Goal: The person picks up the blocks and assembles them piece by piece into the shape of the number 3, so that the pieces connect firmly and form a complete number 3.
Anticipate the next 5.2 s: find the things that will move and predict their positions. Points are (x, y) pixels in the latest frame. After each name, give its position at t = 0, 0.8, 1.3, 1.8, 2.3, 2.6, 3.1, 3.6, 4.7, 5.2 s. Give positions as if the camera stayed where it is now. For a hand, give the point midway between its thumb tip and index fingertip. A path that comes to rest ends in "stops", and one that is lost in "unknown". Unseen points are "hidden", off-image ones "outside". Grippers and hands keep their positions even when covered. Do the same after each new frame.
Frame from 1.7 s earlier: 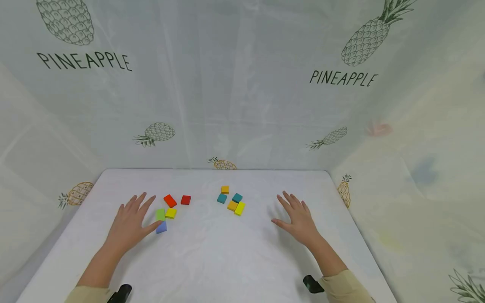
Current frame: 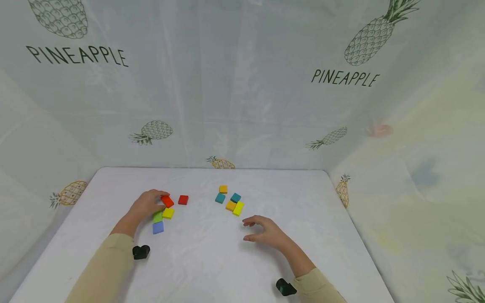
red-orange rectangular block: (167, 201) (168, 202) (169, 196) (183, 197) (200, 210) (209, 216) (214, 229) (218, 236) stops
left hand: (164, 204) (163, 204) (163, 201) (176, 201) (194, 214) (203, 221) (210, 234) (213, 241) (214, 239) (213, 231)
right hand: (244, 233) (239, 233) (239, 229) (240, 223) (240, 222) (239, 225) (230, 230) (225, 237) (226, 235) (230, 222)

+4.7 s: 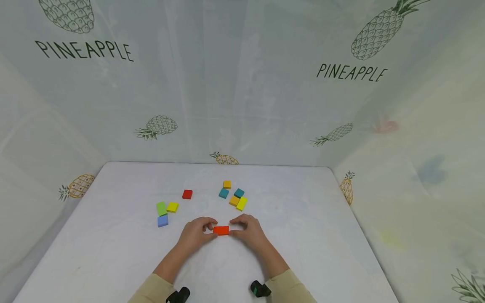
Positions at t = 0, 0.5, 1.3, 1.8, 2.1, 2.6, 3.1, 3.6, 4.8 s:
yellow-orange square block: (234, 200) (234, 200) (234, 200) (234, 200) (234, 199) (233, 204) (235, 215) (237, 225) (236, 229)
left hand: (217, 234) (216, 226) (215, 218) (214, 218) (215, 219) (216, 222) (214, 227) (213, 231) (215, 234)
right hand: (229, 230) (233, 217) (234, 203) (234, 203) (233, 203) (232, 208) (235, 218) (236, 228) (234, 233)

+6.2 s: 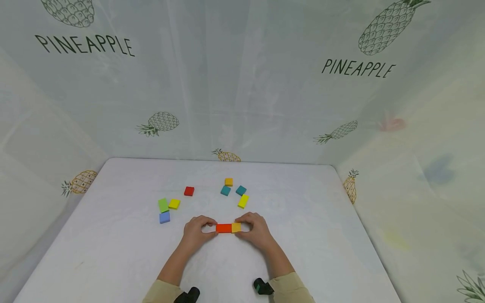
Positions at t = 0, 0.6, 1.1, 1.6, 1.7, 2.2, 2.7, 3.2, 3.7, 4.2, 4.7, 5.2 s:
teal square block: (241, 190) (241, 190) (241, 190) (241, 190) (241, 190) (240, 190) (241, 191) (242, 199) (241, 209) (241, 216) stops
left hand: (217, 232) (217, 221) (219, 213) (217, 213) (217, 213) (217, 214) (218, 214) (219, 217) (219, 222) (218, 227) stops
right hand: (235, 230) (242, 211) (243, 197) (241, 194) (241, 193) (242, 192) (242, 194) (242, 202) (242, 211) (242, 219) stops

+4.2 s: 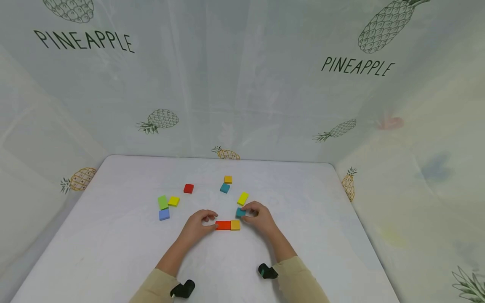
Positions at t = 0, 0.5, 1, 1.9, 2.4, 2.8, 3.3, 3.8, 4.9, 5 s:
left hand: (218, 224) (217, 226) (217, 227) (217, 228) (217, 227) (216, 223) (215, 214) stops
right hand: (242, 216) (241, 217) (241, 219) (241, 219) (242, 219) (240, 211) (232, 197) (226, 193) stops

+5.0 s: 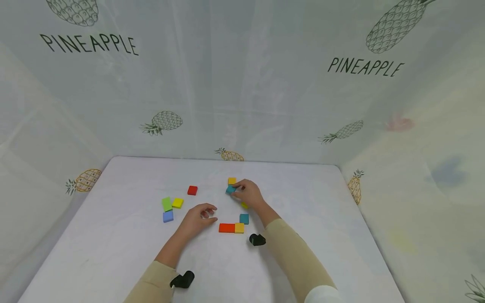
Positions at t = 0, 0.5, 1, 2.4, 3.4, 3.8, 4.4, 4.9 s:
teal square block: (231, 190) (234, 194) (237, 204) (249, 229) (246, 239) stops
left hand: (217, 217) (220, 219) (220, 221) (221, 231) stops
right hand: (232, 192) (236, 197) (239, 207) (252, 233) (251, 242) stops

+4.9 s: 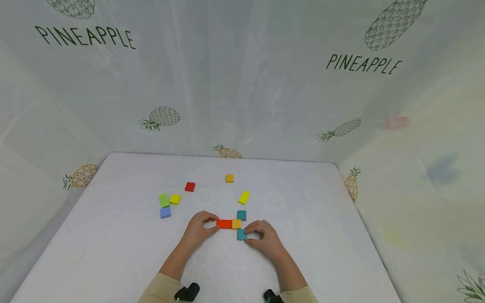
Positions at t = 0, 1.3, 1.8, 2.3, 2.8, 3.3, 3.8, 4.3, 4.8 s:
left hand: (218, 227) (218, 225) (216, 216) (212, 206) (211, 205) (210, 206) (211, 207) (212, 209) (212, 215)
right hand: (244, 240) (246, 234) (241, 210) (234, 193) (231, 186) (230, 181) (230, 180) (231, 182) (234, 187)

